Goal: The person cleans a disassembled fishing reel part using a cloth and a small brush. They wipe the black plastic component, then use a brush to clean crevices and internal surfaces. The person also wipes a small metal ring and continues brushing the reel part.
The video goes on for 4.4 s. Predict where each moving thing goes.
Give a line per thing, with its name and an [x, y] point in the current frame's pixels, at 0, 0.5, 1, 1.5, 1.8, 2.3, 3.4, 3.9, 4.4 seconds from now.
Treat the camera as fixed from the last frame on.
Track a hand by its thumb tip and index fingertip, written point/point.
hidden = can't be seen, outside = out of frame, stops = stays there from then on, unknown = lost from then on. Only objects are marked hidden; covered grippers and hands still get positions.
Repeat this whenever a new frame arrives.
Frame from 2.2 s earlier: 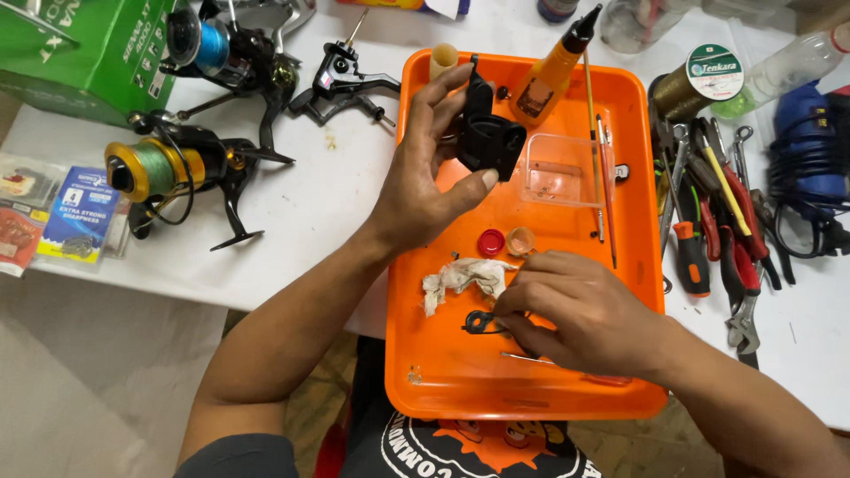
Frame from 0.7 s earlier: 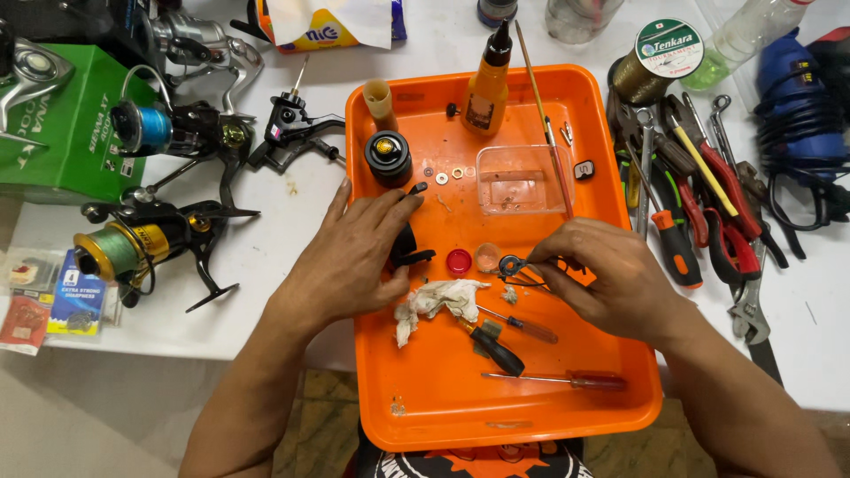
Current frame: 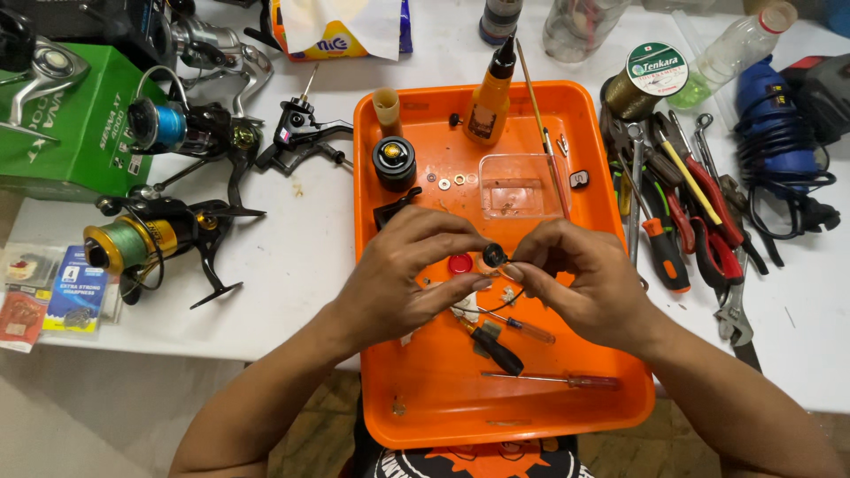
black bail arm with wire: [493, 256] [411, 213] [405, 207] [425, 198] [441, 203] [518, 258] [506, 265] [491, 259] [511, 243]
crumpled white cloth: [461, 304] [461, 304] [414, 322] [503, 230] [519, 249] [567, 238] [545, 231] [524, 269] [558, 237]
left hand: [485, 279]/[486, 249] [434, 224]/[447, 220] [420, 224]/[428, 235] [497, 254]/[473, 270] [510, 268]/[486, 273] [510, 274]/[495, 283] [494, 277]/[499, 287] [500, 275]/[503, 285] [501, 255]/[506, 258]
right hand: [515, 268]/[516, 263] [474, 265]/[472, 245] [430, 305]/[431, 310] [521, 253]/[537, 232] [531, 262]/[541, 251] [570, 255]/[583, 225] [556, 246]/[553, 238] [513, 275]/[525, 267] [562, 230]/[553, 230]

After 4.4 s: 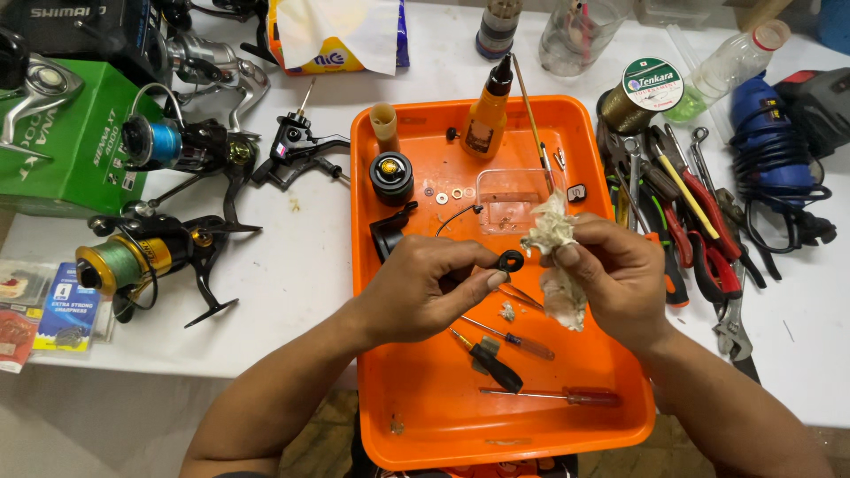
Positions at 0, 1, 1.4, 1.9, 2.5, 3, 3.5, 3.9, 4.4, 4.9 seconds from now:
black bail arm with wire: [507, 263] [507, 267] [463, 245] [464, 265] [504, 291] [507, 294] [512, 275] [512, 286] [507, 291] [479, 242]
crumpled white cloth: [555, 252] [531, 273] [514, 285] [498, 309] [519, 286] [527, 291] [544, 261] [535, 274] [527, 277] [530, 307]
left hand: [498, 276]/[502, 278] [497, 277]/[505, 277] [498, 287]/[486, 308] [495, 305]/[485, 326] [495, 297]/[490, 307] [499, 300]/[482, 307] [495, 291]/[492, 297] [505, 292]/[499, 304] [503, 303]/[499, 301] [511, 314]/[509, 317]
right hand: [559, 248]/[550, 248] [523, 272]/[517, 264] [526, 282]/[513, 270] [517, 309]/[506, 310] [519, 300]/[514, 291] [520, 296]/[536, 301] [539, 291]/[529, 263] [524, 298]/[528, 278] [525, 293]/[522, 288] [520, 316]/[524, 312]

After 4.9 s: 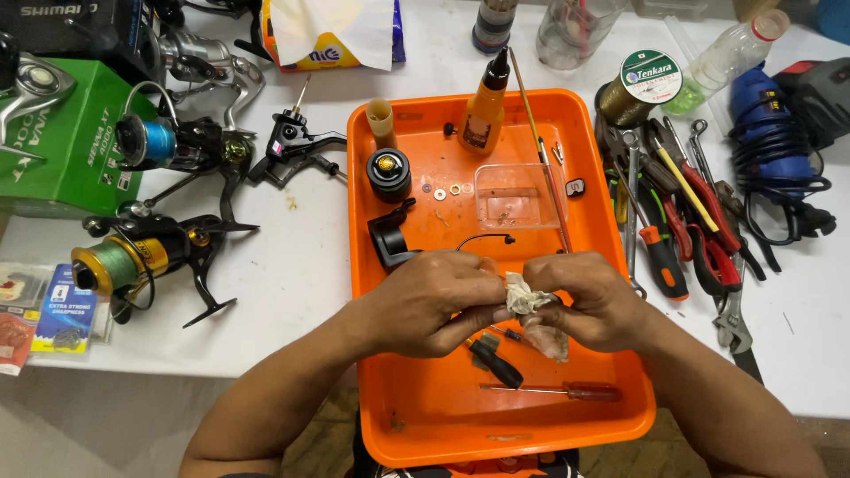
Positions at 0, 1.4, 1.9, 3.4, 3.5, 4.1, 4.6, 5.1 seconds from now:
black bail arm with wire: [478, 239] [492, 219] [509, 287] [471, 274] [436, 233] [489, 236] [554, 288] [599, 262]
crumpled white cloth: [530, 304] [528, 317] [524, 303] [570, 244] [564, 271] [558, 384] stops
left hand: [511, 311]/[509, 314] [480, 272]/[487, 298] [480, 268]/[470, 297] [468, 284]/[476, 282] [427, 241]/[450, 242] [476, 253]/[500, 261] [521, 315]/[537, 282] [482, 263]/[482, 239]
right hand: [520, 313]/[524, 309] [532, 316]/[526, 305] [523, 296]/[517, 275] [585, 231]/[595, 223] [573, 264]/[576, 251] [533, 286]/[529, 277] [540, 300]/[531, 279] [592, 281]/[595, 270]

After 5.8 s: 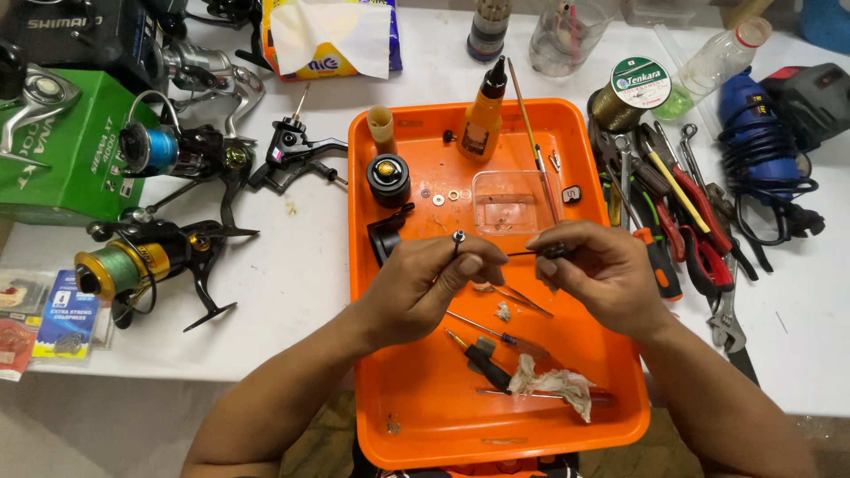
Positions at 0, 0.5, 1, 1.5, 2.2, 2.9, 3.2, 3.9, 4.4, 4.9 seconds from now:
black bail arm with wire: [547, 251] [535, 246] [523, 287] [491, 249] [429, 182] [455, 194] [446, 184] [430, 170] [353, 130] [393, 152]
left hand: [474, 260]/[502, 260] [504, 308]/[508, 260] [505, 295]/[510, 270] [473, 248]/[490, 247] [421, 190]/[423, 193] [445, 202]/[449, 198] [434, 192]/[443, 187] [415, 179]/[427, 174] [344, 142]/[351, 141] [382, 160]/[390, 159]
right hand: [546, 267]/[537, 249] [538, 265]/[539, 235] [522, 305]/[518, 280] [531, 272]/[531, 237] [649, 164]/[639, 162] [639, 159]/[636, 163] [590, 166]/[583, 164] [594, 170]/[583, 166] [582, 177]/[581, 183] [570, 192]/[540, 189]

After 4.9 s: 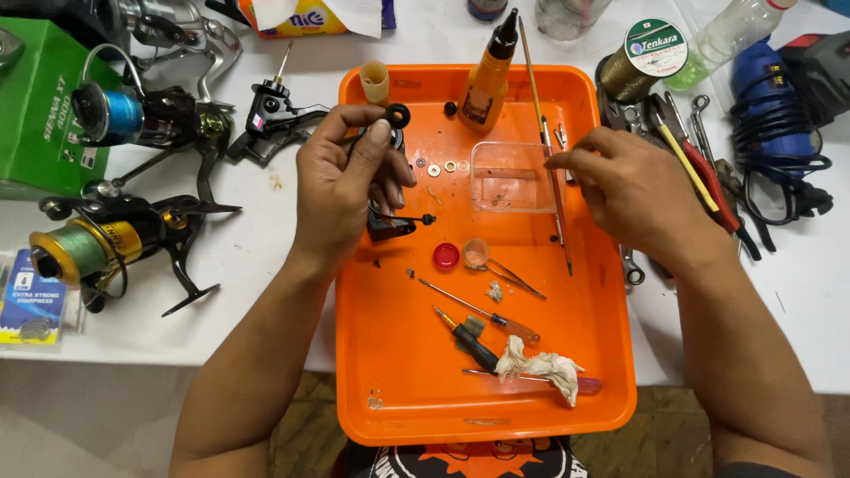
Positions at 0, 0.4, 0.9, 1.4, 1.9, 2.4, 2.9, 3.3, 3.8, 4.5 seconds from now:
black bail arm with wire: [394, 118] [451, 172] [459, 323] [464, 322] [464, 320] [483, 252] [486, 243] stops
red-handled small brush: [558, 198] [553, 195] [588, 260] [560, 276] [566, 247] [670, 261] [627, 310] [586, 335] [562, 340] [556, 343]
left hand: [383, 127]/[391, 126] [438, 176]/[442, 179] [451, 315]/[449, 317] [457, 318]/[451, 320] [453, 318]/[457, 317] [475, 252]/[474, 259] [471, 245]/[472, 252] stops
right hand: [583, 166]/[551, 162] [566, 175]/[550, 175] [529, 254]/[520, 252] [510, 257]/[500, 257] [512, 246]/[501, 245] [606, 251]/[590, 245] [552, 288]/[546, 275] [537, 296]/[530, 288] [531, 302]/[521, 296] [534, 302]/[522, 307]

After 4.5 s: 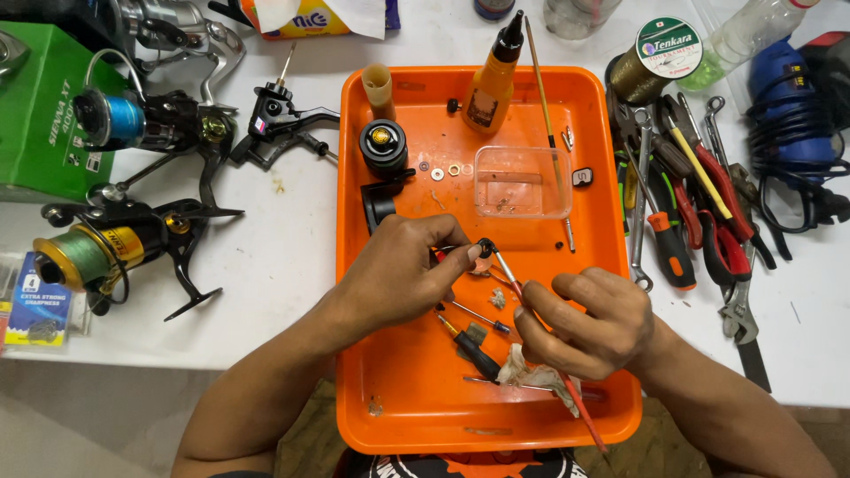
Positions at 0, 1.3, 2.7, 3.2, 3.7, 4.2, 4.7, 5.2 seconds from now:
black bail arm with wire: [485, 248] [497, 258] stops
red-handled small brush: [555, 361] [661, 293] [647, 312] [648, 306] [653, 309] [647, 322] [654, 312] [644, 330]
left hand: [473, 252]/[470, 260] [484, 255]/[490, 260] [484, 252]/[492, 257] [484, 254]/[496, 259] [481, 254]/[494, 256] stops
right hand: [536, 314]/[523, 318] [608, 281]/[580, 281] [578, 296]/[553, 292] [571, 293]/[551, 281] [577, 288]/[558, 275] [576, 302]/[556, 287] [584, 289]/[565, 278] [570, 303]/[556, 286]

